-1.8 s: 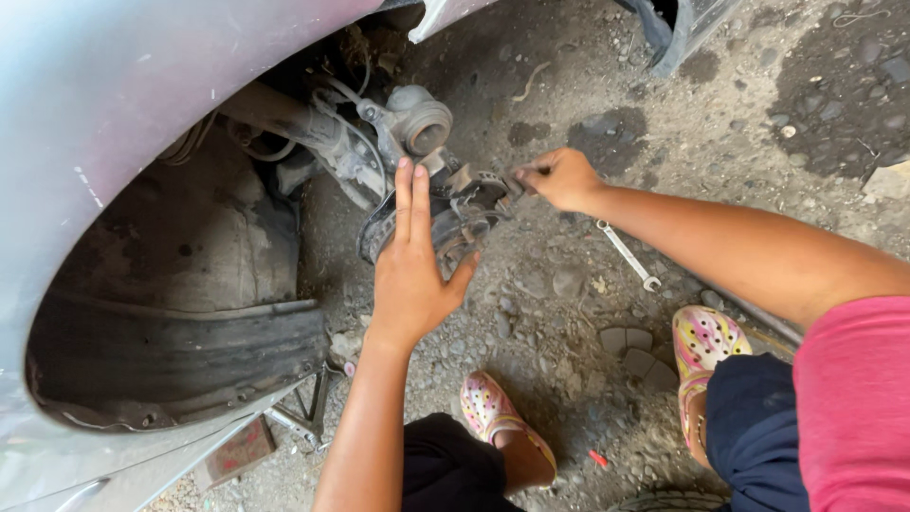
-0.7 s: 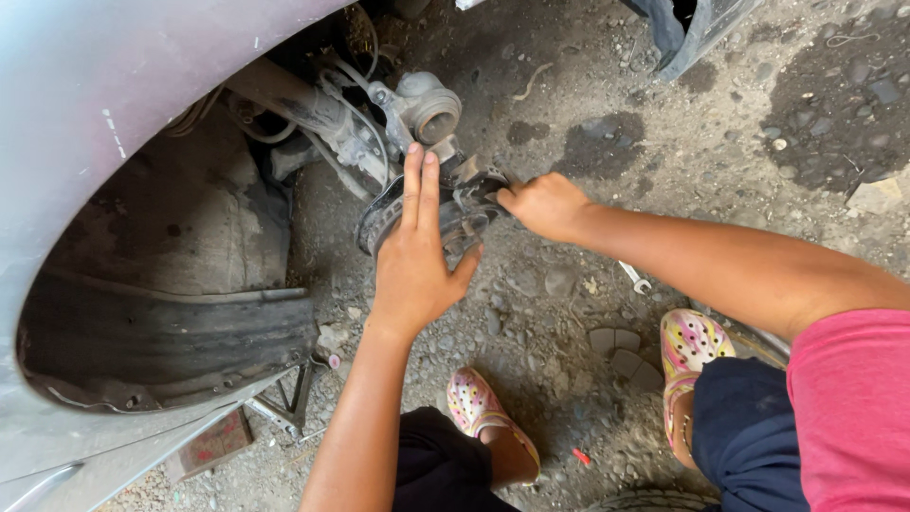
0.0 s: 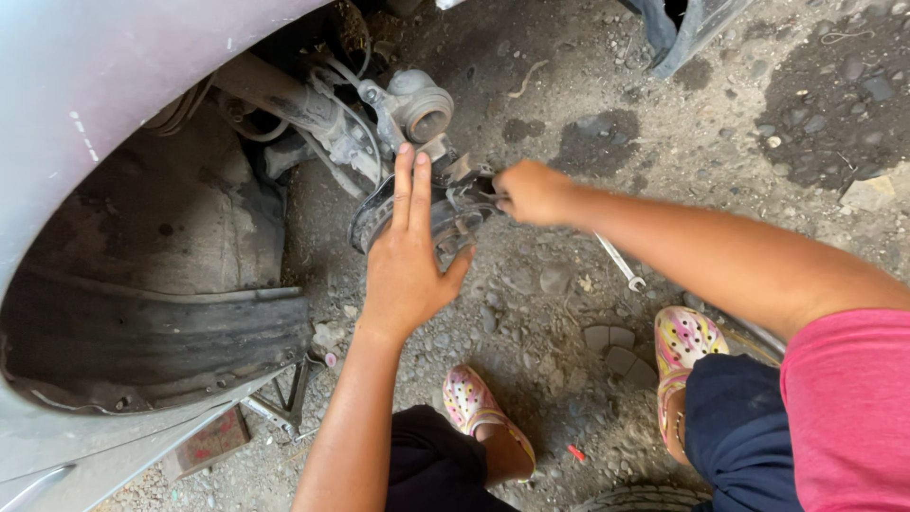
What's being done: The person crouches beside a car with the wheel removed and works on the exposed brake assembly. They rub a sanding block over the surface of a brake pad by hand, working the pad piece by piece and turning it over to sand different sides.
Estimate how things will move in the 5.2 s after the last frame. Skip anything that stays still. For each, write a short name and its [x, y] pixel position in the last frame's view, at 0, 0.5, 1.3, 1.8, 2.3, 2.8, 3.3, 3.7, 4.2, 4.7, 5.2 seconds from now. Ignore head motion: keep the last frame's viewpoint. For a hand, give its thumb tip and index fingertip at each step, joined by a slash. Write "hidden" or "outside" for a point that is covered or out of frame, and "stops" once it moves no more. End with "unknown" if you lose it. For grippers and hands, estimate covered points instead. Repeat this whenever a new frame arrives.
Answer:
reddish-brown sanding block: [498, 196] [506, 196] [514, 189] [500, 194] [514, 198] [504, 188] [491, 192] [503, 176] [630, 214] [736, 325] [706, 232]
left hand: [468, 254]/[412, 153] [468, 256]/[412, 152] [469, 254]/[413, 152] [469, 255]/[414, 152] [468, 257]/[413, 155] [470, 255]/[414, 150] [469, 256]/[414, 153] [471, 253]/[413, 149] [440, 257]/[380, 175] [509, 358]/[500, 296] [502, 377]/[500, 316]
right hand: [505, 205]/[509, 196] [510, 200]/[516, 188] [513, 202]/[519, 194] [503, 202]/[514, 194] [512, 192]/[521, 187] [508, 195]/[517, 186] [499, 200]/[506, 190] [509, 184]/[516, 176] [643, 229]/[651, 230] [732, 326]/[750, 336] [800, 329]/[845, 313]

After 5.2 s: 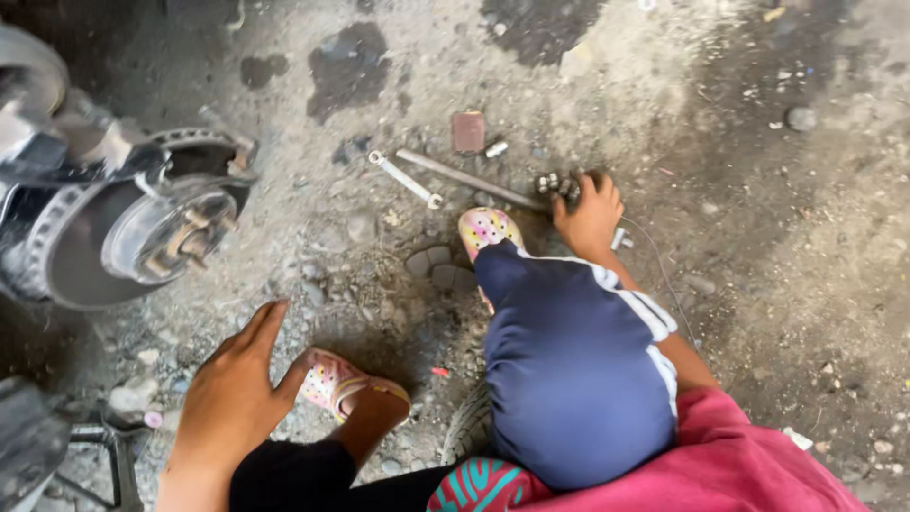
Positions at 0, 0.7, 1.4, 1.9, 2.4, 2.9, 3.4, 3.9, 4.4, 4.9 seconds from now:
gray brake pad: [454, 279] [454, 279] [447, 284] [444, 286] [299, 268] [208, 269] [193, 184] [255, 197] [262, 217] [256, 240]
left hand: [306, 361]/[278, 298] [290, 369]/[245, 311] [431, 304]/[427, 267] [441, 296]/[437, 282] [297, 264]/[306, 253] [121, 262]/[189, 270] [200, 195]/[206, 212] [249, 206]/[243, 219] [243, 241]/[213, 201] [233, 249]/[223, 243]
right hand: [556, 197]/[579, 172] [627, 252]/[656, 222] [610, 83]/[619, 62] [477, 202]/[460, 160] [341, 221]/[268, 178] [235, 280]/[226, 246] [195, 204]/[192, 178] [256, 200]/[248, 175] [275, 221]/[252, 219] [252, 229]/[227, 246]

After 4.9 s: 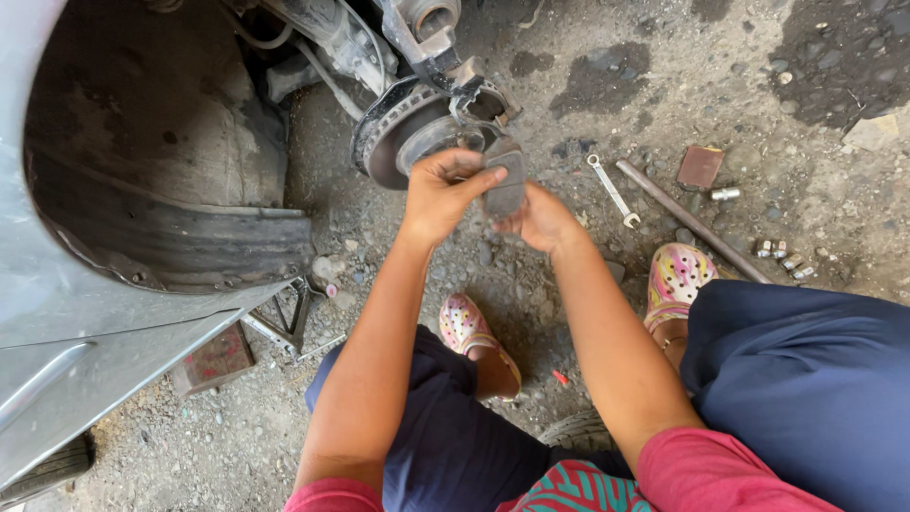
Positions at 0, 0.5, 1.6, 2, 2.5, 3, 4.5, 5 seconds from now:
reddish-brown sanding block: [700, 166] [700, 166] [700, 166] [700, 166] [696, 161] [682, 159] [472, 215] [492, 212]
gray brake pad: [503, 181] [492, 173] [488, 198] [437, 237] [420, 270] [434, 268] [453, 283] [464, 277]
left hand: [496, 175]/[491, 169] [474, 168]/[469, 164] [443, 162]/[443, 157] [433, 238]/[435, 230] [418, 267]/[424, 254] [438, 264]/[442, 250] [465, 282]/[469, 271] [475, 277]/[478, 259]
right hand: [508, 169]/[483, 177] [508, 161]/[495, 155] [493, 178]/[483, 178] [461, 223]/[454, 224] [692, 168]/[726, 155] [672, 159]/[693, 143] [467, 231]/[471, 203] [478, 229]/[489, 213]

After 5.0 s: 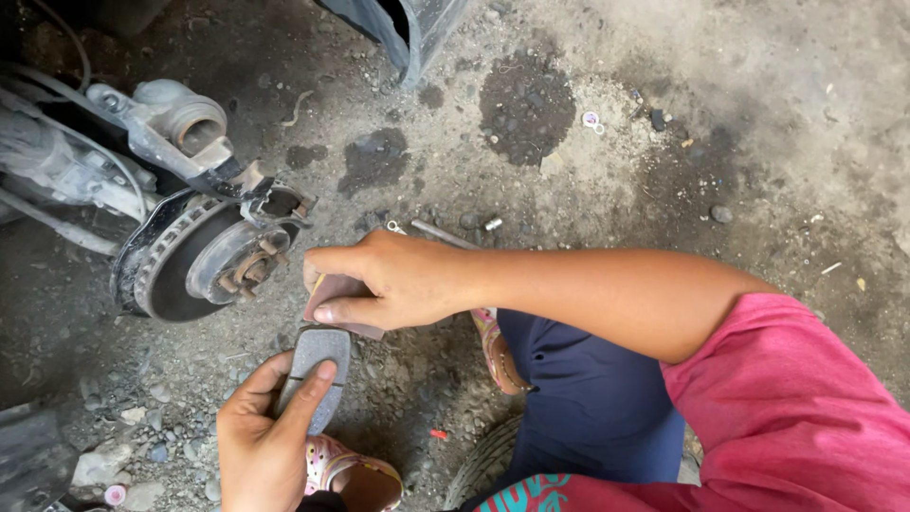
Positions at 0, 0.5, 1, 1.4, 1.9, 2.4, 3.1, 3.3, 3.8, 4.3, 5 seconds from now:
reddish-brown sanding block: [338, 299] [361, 254] [371, 285] [372, 282] [369, 283] [382, 286] [380, 275] [372, 264] [375, 274] [372, 288] [374, 277]
gray brake pad: [316, 378] [331, 374] [338, 379] [326, 376] [304, 371] [329, 379] [325, 372] [328, 372] stops
right hand: [324, 321]/[329, 303] [327, 276]/[332, 257] [331, 311]/[327, 287] [332, 314]/[333, 286] [326, 312]/[327, 284] [335, 308]/[335, 287] [335, 294]/[336, 269] [336, 299]/[340, 278] stops

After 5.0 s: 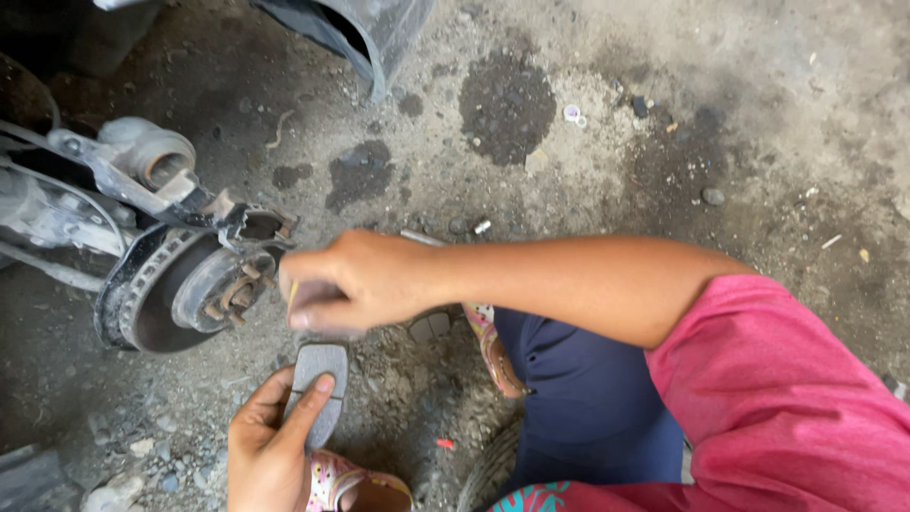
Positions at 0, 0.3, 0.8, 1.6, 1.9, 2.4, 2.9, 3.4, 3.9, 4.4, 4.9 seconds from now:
reddish-brown sanding block: [317, 299] [320, 309] [316, 314] [325, 316] [318, 306] [319, 294] stops

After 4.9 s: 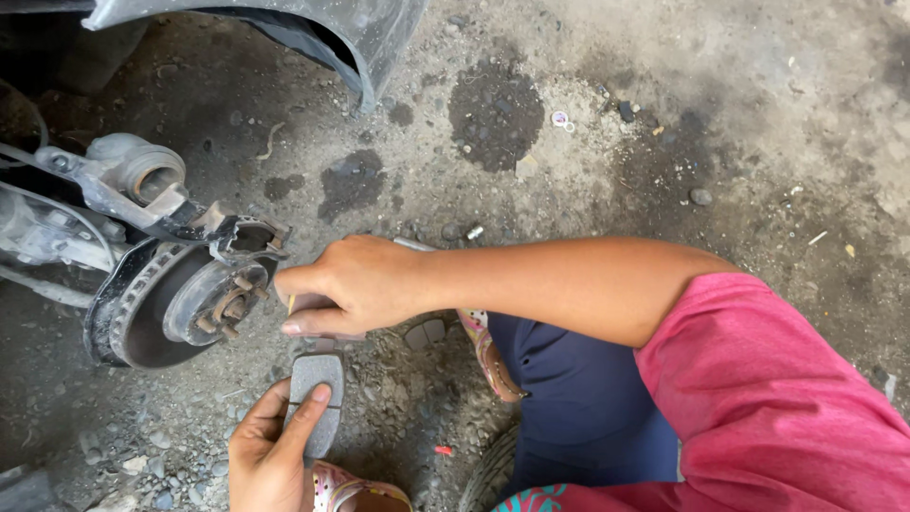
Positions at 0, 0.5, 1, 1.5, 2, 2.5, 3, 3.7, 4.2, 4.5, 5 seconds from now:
reddish-brown sanding block: [316, 309] [307, 315] [305, 321] [296, 318] [301, 295] [303, 296] [303, 297] [302, 314] [292, 320] [295, 317] [292, 306]
gray brake pad: [313, 404] [321, 402] [324, 406] [318, 409] [320, 406] [324, 404] [319, 401] [313, 388] [308, 390] [271, 393] [300, 388]
left hand: [317, 395]/[319, 376] [327, 393]/[328, 372] [333, 395]/[331, 376] [326, 401]/[323, 382] [327, 396]/[324, 379] [329, 392]/[323, 374] [326, 394]/[315, 379] [322, 381]/[321, 369] [318, 383]/[319, 374] [278, 384]/[278, 371] [309, 382]/[305, 375]
right hand: [292, 334]/[305, 306] [285, 333]/[302, 309] [285, 337]/[301, 312] [280, 339]/[292, 317] [279, 329]/[291, 307] [274, 337]/[295, 320] [281, 337]/[296, 317] [299, 333]/[284, 324] [292, 334]/[293, 314] [287, 334]/[306, 315] [291, 324]/[322, 300]

